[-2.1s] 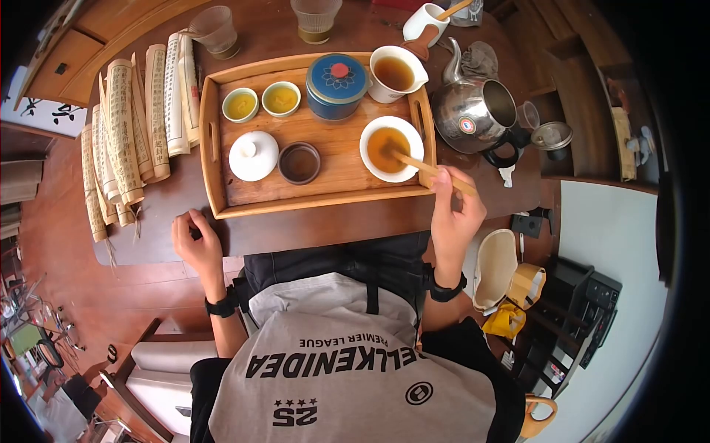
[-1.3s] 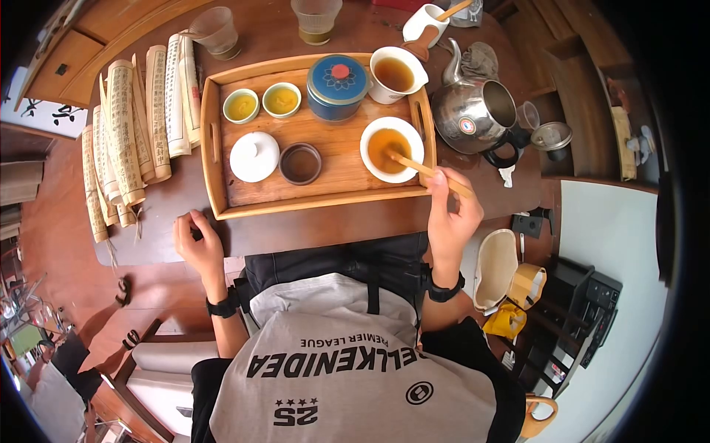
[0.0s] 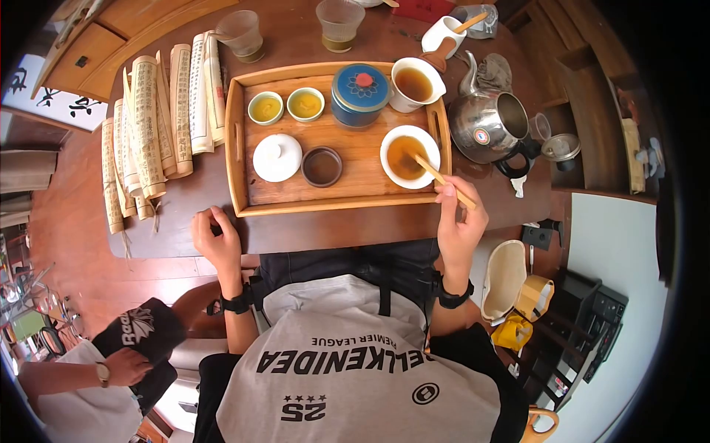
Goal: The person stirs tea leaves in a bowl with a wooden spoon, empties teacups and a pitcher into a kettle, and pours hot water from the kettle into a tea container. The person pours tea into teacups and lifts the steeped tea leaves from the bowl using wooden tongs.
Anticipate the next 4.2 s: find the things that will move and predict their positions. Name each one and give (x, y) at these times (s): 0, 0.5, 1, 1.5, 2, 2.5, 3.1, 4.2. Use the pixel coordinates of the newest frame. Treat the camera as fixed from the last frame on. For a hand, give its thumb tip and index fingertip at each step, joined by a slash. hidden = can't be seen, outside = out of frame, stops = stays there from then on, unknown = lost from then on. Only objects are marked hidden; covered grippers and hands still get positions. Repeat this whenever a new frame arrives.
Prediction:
long wooden tea spoon: (444, 182) (442, 179) (443, 180) (442, 179) (442, 178) (444, 179) (475, 214) (477, 190)
right hand: (448, 187)/(447, 177) (449, 187)/(447, 178) (450, 190)/(448, 179) (446, 190)/(446, 180) (446, 190)/(450, 179) (449, 192)/(453, 180) (483, 232)/(496, 223) (489, 205)/(491, 193)

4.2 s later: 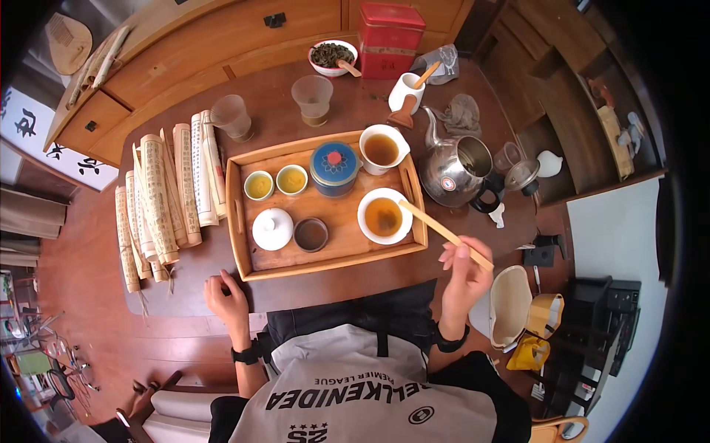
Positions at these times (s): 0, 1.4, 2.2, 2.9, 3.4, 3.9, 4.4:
long wooden tea spoon: (447, 234) (458, 194) (335, 80) (312, 102) stops
white porcelain lid: (273, 228) (273, 228) (273, 228) (273, 228) (273, 228) (272, 228) (240, 234)
left hand: (222, 271)/(226, 286) (223, 277)/(230, 293) (222, 278)/(230, 294) (219, 279)/(226, 294) (246, 252)/(241, 249) (270, 234)/(265, 219) (236, 243)/(231, 235)
right hand: (455, 246)/(456, 235) (491, 223)/(481, 202) (348, 72)/(343, 68) (453, 199)/(438, 193) (450, 229)/(441, 229) (446, 232)/(438, 233) (443, 232)/(436, 233)

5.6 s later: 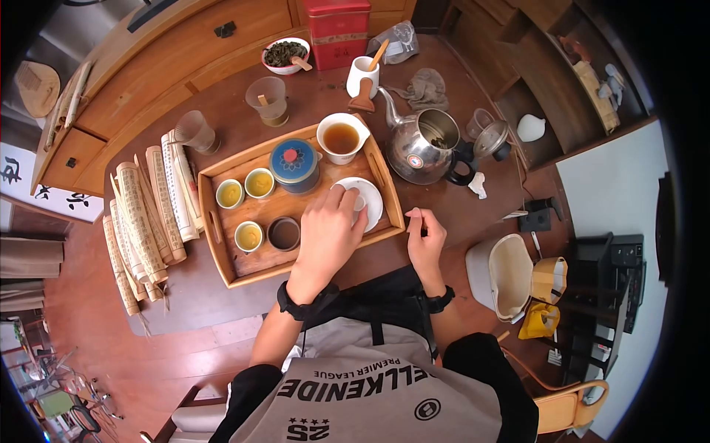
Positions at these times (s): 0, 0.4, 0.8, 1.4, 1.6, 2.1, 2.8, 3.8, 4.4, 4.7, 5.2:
pale green teacup: (248, 236) (248, 236) (248, 236) (248, 236) (248, 237) (240, 228) (322, 133) (452, 96) (388, 89) (230, 202) (251, 230)
left hand: (364, 208)/(357, 196) (360, 210)/(355, 197) (359, 212)/(351, 192) (257, 251)/(229, 233) (261, 249)/(235, 227) (253, 239)/(230, 217) (326, 160)/(312, 109) (436, 108)/(466, 98) (380, 114)/(382, 67) (246, 217)/(216, 184) (259, 246)/(243, 221)

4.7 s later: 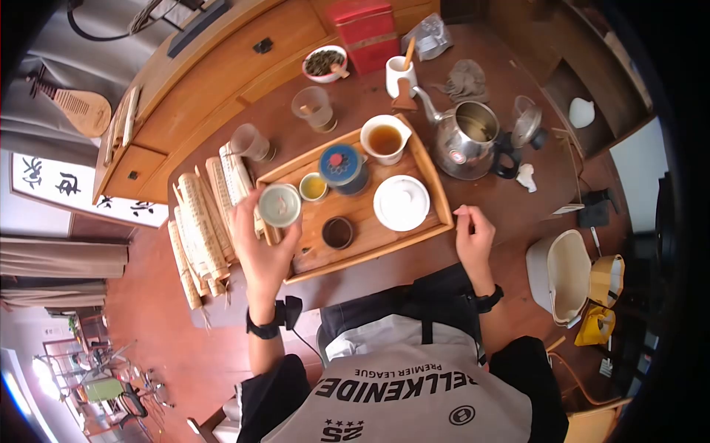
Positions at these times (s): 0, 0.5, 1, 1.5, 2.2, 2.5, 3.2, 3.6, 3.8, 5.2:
pale green teacup: (278, 205) (306, 230) hidden hidden (307, 233) stops
dark brown teacup: (337, 233) (337, 233) (337, 233) (340, 230) (345, 215) (381, 166) (473, 101) (481, 111) hidden (346, 228)
left hand: (296, 218)/(267, 190) (314, 245)/(298, 222) (338, 253)/(324, 213) (349, 247)/(337, 216) (361, 239)/(346, 191) (397, 196)/(382, 139) (461, 115)/(492, 94) (469, 111)/(498, 104) (468, 114)/(499, 105) (342, 236)/(330, 207)

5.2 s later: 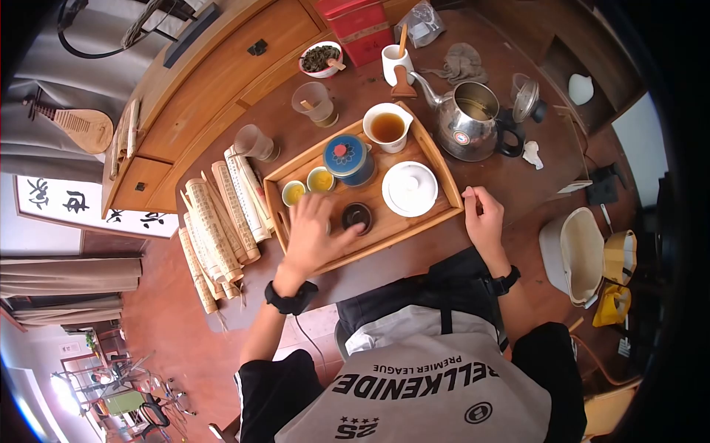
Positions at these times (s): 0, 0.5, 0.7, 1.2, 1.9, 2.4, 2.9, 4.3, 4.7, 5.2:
pale green teacup: (321, 181) (320, 181) (321, 181) (293, 153) (422, 73) (470, 70) (368, 70) (317, 177) stops
pale green teacup: (294, 194) (294, 194) (294, 194) (294, 194) (294, 194) (294, 194) (294, 194) (294, 195) (276, 183) (311, 117)
left hand: (352, 226)/(339, 198) (329, 194)/(315, 165) (330, 194)/(318, 167) (308, 167)/(294, 139) (437, 95)/(427, 60) (459, 80)/(487, 63) (393, 89)/(367, 58) (308, 207)/(292, 179) (293, 193)/(276, 175) (332, 132)/(311, 107)

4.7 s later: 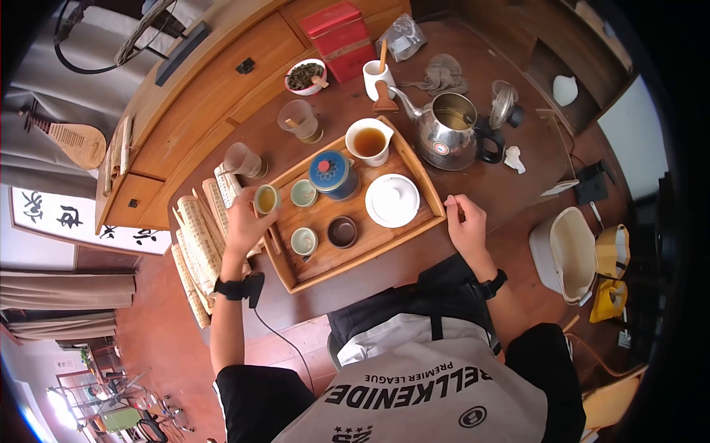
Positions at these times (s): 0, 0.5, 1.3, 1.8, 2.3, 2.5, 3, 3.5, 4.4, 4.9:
pale green teacup: (264, 199) (295, 135) (443, 83) (363, 96) (269, 124) (266, 201) (278, 209) stops
left hand: (280, 209)/(264, 191) (314, 149)/(294, 125) (428, 97)/(444, 69) (437, 92)/(466, 76) (295, 138)/(266, 113) (279, 207)/(260, 191) (289, 218)/(271, 197) (288, 219)/(271, 198) (312, 254)/(292, 233) (337, 255)/(310, 228)

